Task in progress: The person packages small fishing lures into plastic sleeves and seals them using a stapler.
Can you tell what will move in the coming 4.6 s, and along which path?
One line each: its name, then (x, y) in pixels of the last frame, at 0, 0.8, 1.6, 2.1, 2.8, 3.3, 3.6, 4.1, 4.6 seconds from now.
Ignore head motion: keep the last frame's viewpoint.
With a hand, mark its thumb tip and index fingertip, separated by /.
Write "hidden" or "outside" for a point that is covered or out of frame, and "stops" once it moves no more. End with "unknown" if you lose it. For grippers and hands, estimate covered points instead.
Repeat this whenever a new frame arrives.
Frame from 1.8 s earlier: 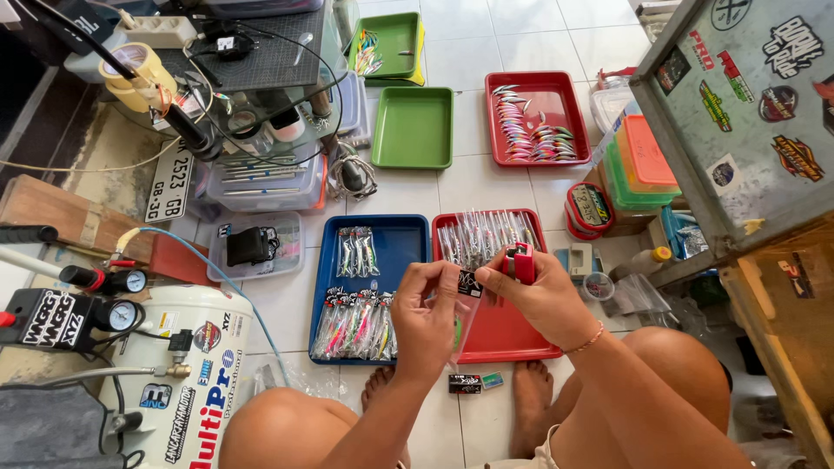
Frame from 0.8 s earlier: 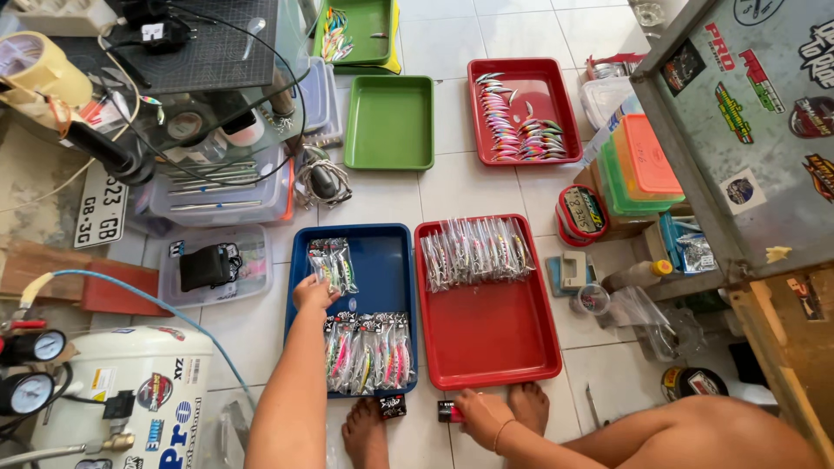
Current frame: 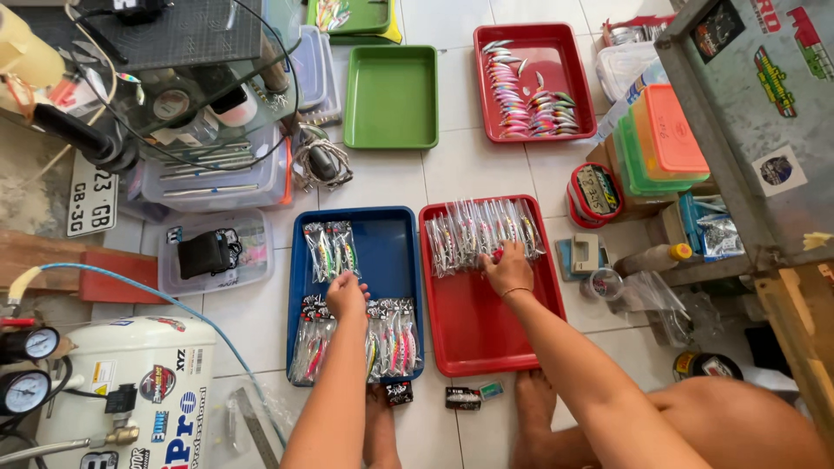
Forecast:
red stapler: (496, 257) (497, 247) (513, 333) (462, 392) (544, 286) (603, 343) (597, 360) (601, 360) (597, 352)
lure in clear plastic sleeve: hidden (492, 231) (462, 283) (454, 437) (451, 409) (499, 436) (507, 435) (511, 435) (493, 428)
black header card: hidden hidden hidden (454, 393) (492, 281) (532, 354) (528, 370) (532, 372) (504, 350)
left hand: (355, 281)/(350, 275) (401, 297)/(399, 290) (470, 237)/(478, 229) (449, 382)/(453, 368) (450, 365)/(450, 329) (529, 403)/(526, 381) (521, 395)/(526, 377) (523, 396)/(529, 380) (494, 376)/(510, 376)
right hand: (480, 258)/(498, 245) (482, 256)/(497, 250) (480, 329)/(479, 323) (480, 395)/(468, 394) (494, 286)/(493, 272) (535, 350)/(532, 331) (527, 368)/(527, 353) (530, 369)/(525, 349) (531, 355)/(536, 357)

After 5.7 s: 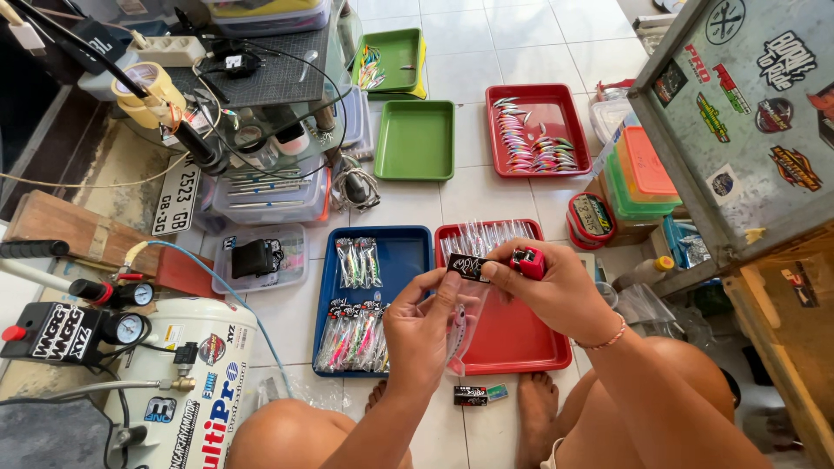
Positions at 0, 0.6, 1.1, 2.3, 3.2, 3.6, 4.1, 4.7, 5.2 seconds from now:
red stapler: (528, 262) (534, 253) (524, 222) (514, 234) (540, 236) (493, 282) (470, 367) (481, 258) (497, 255)
lure in clear plastic sleeve: (461, 320) (457, 313) (461, 309) (460, 307) (467, 280) (392, 266) (346, 262) stops
black header card: (469, 267) (464, 265) (470, 268) (469, 262) (480, 240) (389, 244) (342, 245) stops
left hand: (455, 279)/(456, 274) (449, 278)/(452, 274) (452, 281)/(457, 275) (454, 276)/(459, 269) (480, 274)/(469, 265) (402, 281)/(395, 274) (360, 280)/(344, 275) (358, 270)/(375, 276) (424, 239)/(420, 241)
right hand: (486, 268)/(488, 273) (552, 217)/(511, 229) (538, 224)/(505, 204) (506, 246)/(495, 227) (496, 239)/(501, 239) (480, 298)/(488, 294) (471, 373)/(475, 375) (473, 260)/(488, 258) (467, 246)/(480, 250)

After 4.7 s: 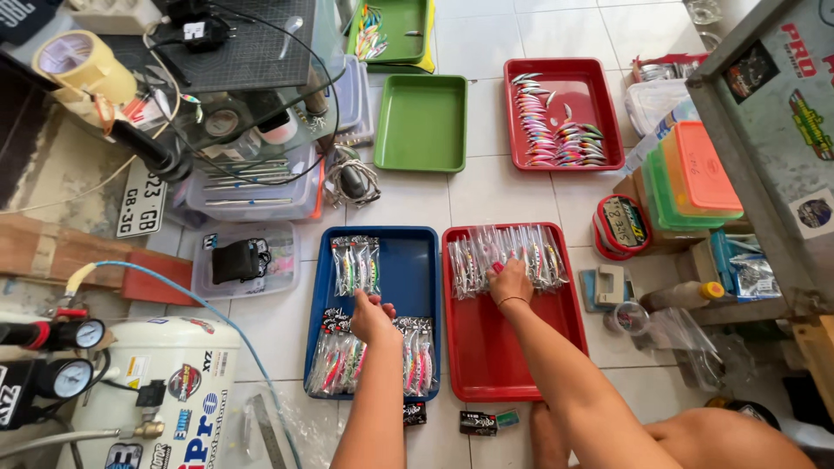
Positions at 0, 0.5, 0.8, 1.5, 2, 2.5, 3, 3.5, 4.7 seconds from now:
red stapler: (498, 268) (524, 282) (556, 356) (476, 425) (482, 413) (639, 336) (613, 393) (613, 414) (604, 384)
lure in clear plastic sleeve: hidden (504, 275) (494, 320) (474, 466) (472, 454) (497, 468) (516, 464) outside (506, 465)
black header card: hidden hidden hidden (470, 424) (473, 433) (565, 342) (552, 398) (555, 413) (519, 382)
left hand: (357, 292)/(378, 299) (439, 269)/(433, 267) (502, 277)/(504, 264) (469, 410)/(481, 387) (465, 394)/(471, 373) (513, 418)/(513, 382) (543, 441)/(543, 413) (553, 445)/(552, 426) (509, 403)/(513, 398)
right hand: (488, 271)/(505, 269) (489, 271)/(504, 274) (504, 354)/(512, 336) (491, 419)/(484, 419) (488, 412)/(486, 413) (574, 340)/(568, 323) (552, 396)/(553, 375) (556, 411)/(550, 393) (545, 391)/(545, 385)

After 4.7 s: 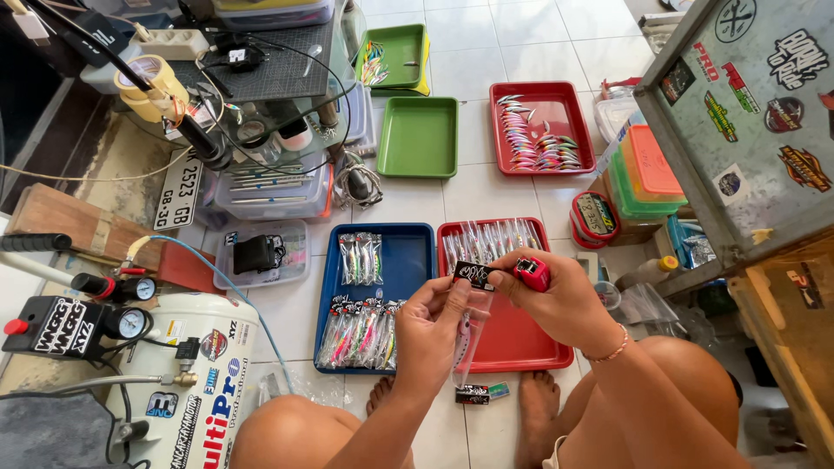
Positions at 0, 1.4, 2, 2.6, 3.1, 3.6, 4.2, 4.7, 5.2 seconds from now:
red stapler: (532, 272) (521, 240) (510, 256) (555, 255) (514, 284) (508, 275) (475, 425) (465, 408) (472, 353)
lure in clear plastic sleeve: (465, 332) (463, 317) (460, 313) (463, 315) (460, 340) (413, 260) (346, 261) stops
black header card: (474, 275) (473, 274) (477, 278) (470, 270) (468, 292) (412, 234) (347, 242) (344, 236) (345, 235)
left hand: (465, 284)/(471, 288) (459, 287)/(460, 283) (471, 294)/(470, 282) (456, 281)/(458, 282) (460, 280)/(462, 280) (422, 267)/(419, 266) (348, 267)/(338, 267) (346, 276)/(347, 272) (359, 173)/(375, 178)
right hand: (492, 279)/(493, 279) (541, 234)/(493, 226) (505, 273)/(491, 252) (518, 242)/(516, 253) (474, 295)/(475, 287) (489, 280)/(490, 279) (487, 415)/(481, 412) (479, 401)/(475, 404) (478, 362)/(473, 359)

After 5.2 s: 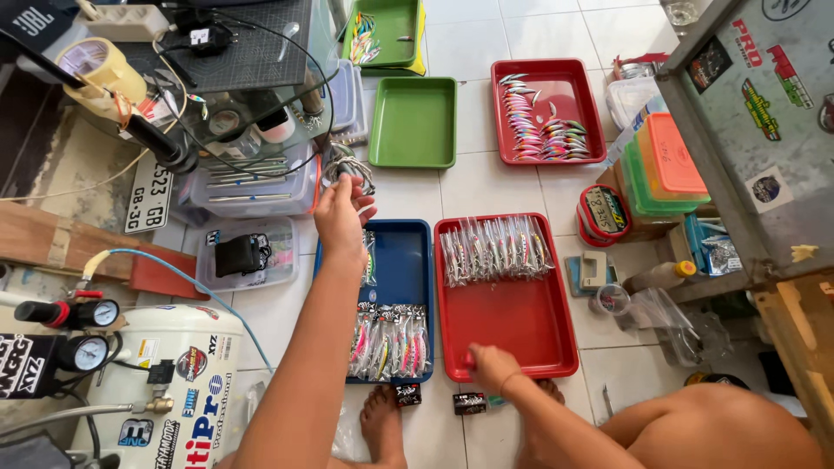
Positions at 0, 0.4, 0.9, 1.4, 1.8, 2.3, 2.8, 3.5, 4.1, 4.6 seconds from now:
red stapler: (470, 358) (496, 252) (479, 246) (476, 248) (472, 246) (485, 234) (446, 301) (514, 324) (558, 297) (554, 310)
lure in clear plastic sleeve: hidden hidden hidden hidden hidden (473, 238) (394, 280) (445, 354) (461, 359) (470, 370)
black header card: hidden hidden hidden hidden hidden hidden hidden (483, 322) (506, 290) (503, 311)
left hand: (342, 177)/(360, 181) (348, 296)/(365, 293) (336, 302)/(358, 298) (343, 302)/(361, 300) (354, 302)/(373, 302) (360, 293)/(377, 291) (391, 273)/(399, 263) (468, 328)/(459, 319) (465, 335)/(473, 316) (474, 343)/(481, 331)
right hand: (477, 368)/(471, 365) (487, 255)/(488, 264) (467, 253)/(486, 250) (464, 255)/(479, 252) (472, 257)/(474, 247) (466, 246)/(475, 240) (407, 327)/(421, 300) (501, 293)/(487, 288) (521, 291)/(521, 280) (514, 310)/(514, 300)

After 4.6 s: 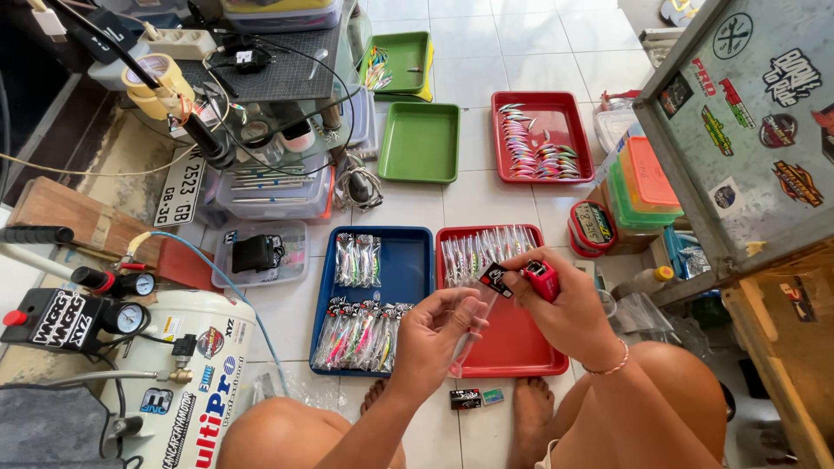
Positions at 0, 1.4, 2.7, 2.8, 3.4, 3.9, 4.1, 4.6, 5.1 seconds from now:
red stapler: (541, 279) (520, 286) (527, 253) (527, 248) (503, 274) (547, 270) (522, 282) (527, 274) (522, 268)
lure in clear plastic sleeve: (469, 328) (465, 329) (454, 317) (455, 317) (460, 315) (461, 315) (459, 325) (463, 311) (371, 267)
black header card: (498, 280) (472, 286) (462, 280) (463, 281) (472, 288) (470, 281) (467, 289) (472, 277) (368, 243)
left hand: (473, 303)/(479, 298) (466, 298)/(475, 297) (449, 292)/(452, 288) (449, 293)/(452, 288) (468, 306)/(467, 294) (458, 293)/(462, 292) (465, 296)/(459, 291) (469, 290)/(461, 270) (381, 270)/(373, 267)
right hand: (507, 279)/(507, 271) (485, 289)/(488, 288) (542, 247)/(510, 246) (536, 255)/(511, 238) (491, 295)/(488, 271) (514, 264)/(514, 261) (482, 286)/(487, 304) (489, 276)/(494, 272) (506, 267)/(509, 273)

